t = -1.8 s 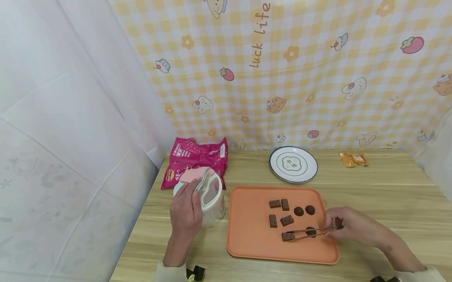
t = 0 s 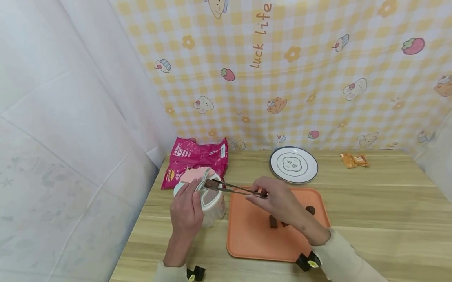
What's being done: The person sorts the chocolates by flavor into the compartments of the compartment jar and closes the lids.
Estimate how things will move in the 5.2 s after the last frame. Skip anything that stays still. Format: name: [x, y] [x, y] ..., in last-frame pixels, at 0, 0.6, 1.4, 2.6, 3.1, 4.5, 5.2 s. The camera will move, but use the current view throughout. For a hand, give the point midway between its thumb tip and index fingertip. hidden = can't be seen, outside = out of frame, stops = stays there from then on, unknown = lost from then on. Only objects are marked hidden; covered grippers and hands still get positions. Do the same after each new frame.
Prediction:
metal tongs: [237, 189] [238, 189] [247, 190] [296, 215] [296, 216] [249, 193] [242, 193]
rectangular chocolate: [273, 222] [273, 222] [273, 222] [273, 222] [274, 221] [219, 189] [214, 191]
right hand: [247, 199] [245, 199] [255, 200] [306, 221] [307, 221] [256, 201] [248, 202]

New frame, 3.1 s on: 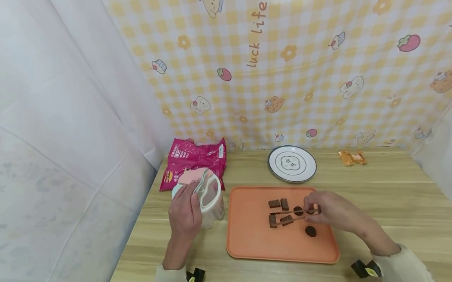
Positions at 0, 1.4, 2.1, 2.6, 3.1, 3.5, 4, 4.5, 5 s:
metal tongs: [295, 215] [248, 192] [241, 193] [241, 193] [249, 195] [267, 195] [290, 203] [297, 202] [297, 202]
rectangular chocolate: [273, 221] [217, 190] [212, 192] hidden hidden hidden hidden hidden hidden
right hand: [306, 220] [254, 201] [247, 202] [246, 202] [255, 202] [275, 202] [299, 209] [305, 208] [305, 208]

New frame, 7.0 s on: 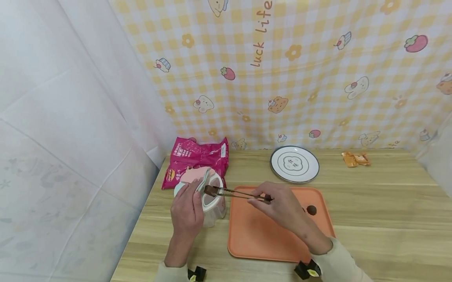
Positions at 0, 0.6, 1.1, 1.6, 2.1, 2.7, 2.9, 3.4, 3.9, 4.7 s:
metal tongs: [242, 195] [242, 195] [244, 193] [270, 201] [303, 218] [320, 229] [318, 230] [315, 232] [315, 232] [301, 219]
rectangular chocolate: [288, 221] [288, 221] [288, 221] [288, 221] [288, 221] [288, 221] [288, 221] [288, 220] [289, 220] [272, 207]
right hand: [248, 203] [249, 202] [251, 201] [277, 208] [310, 225] [327, 241] [325, 242] [323, 242] [322, 242] [306, 227]

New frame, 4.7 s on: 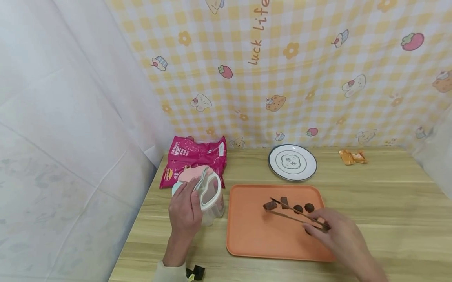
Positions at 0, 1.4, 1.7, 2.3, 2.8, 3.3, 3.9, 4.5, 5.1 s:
metal tongs: [299, 217] [240, 193] [240, 194] [239, 193] [240, 192] [254, 194] [294, 201] [309, 205] [309, 205]
rectangular chocolate: [270, 205] [211, 189] [210, 190] [209, 191] hidden hidden hidden hidden hidden
right hand: [304, 225] [244, 200] [244, 200] [242, 198] [245, 197] [261, 200] [300, 209] [316, 212] [316, 214]

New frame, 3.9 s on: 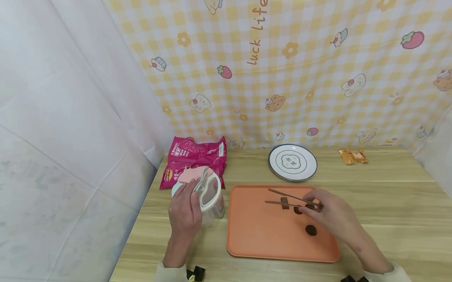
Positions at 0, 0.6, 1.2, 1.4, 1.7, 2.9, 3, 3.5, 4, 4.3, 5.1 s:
metal tongs: [295, 201] [309, 205] [309, 206] [308, 206] [309, 206] [261, 185] [254, 187] [238, 194] [238, 194] [239, 194] [257, 198]
rectangular chocolate: [285, 203] [285, 203] [284, 203] [284, 203] [285, 202] [233, 182] [226, 182] [211, 189] [211, 189] hidden hidden
right hand: [300, 209] [316, 212] [316, 214] [316, 215] [316, 215] [267, 193] [261, 194] [243, 200] [243, 200] [244, 200] [262, 201]

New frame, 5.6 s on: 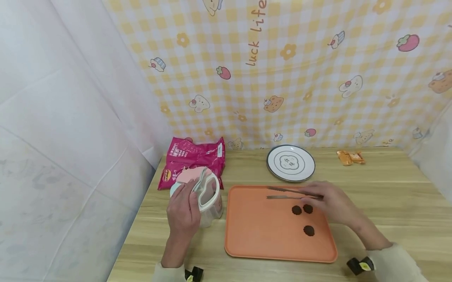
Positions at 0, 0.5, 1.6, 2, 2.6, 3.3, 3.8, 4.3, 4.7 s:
metal tongs: [295, 194] [311, 192] [316, 193] [322, 193] stops
light blue jar lid flap: [199, 182] [199, 182] [199, 181] [199, 182] [199, 181] [199, 182] [201, 186] [204, 192] [206, 195]
left hand: [192, 187] [193, 186] [193, 186] [193, 187] [193, 187] [193, 187] [196, 187] [202, 191] [204, 193]
right hand: [299, 198] [315, 196] [321, 192] [294, 175] [226, 168] [192, 171] [196, 172] [200, 176] [202, 180]

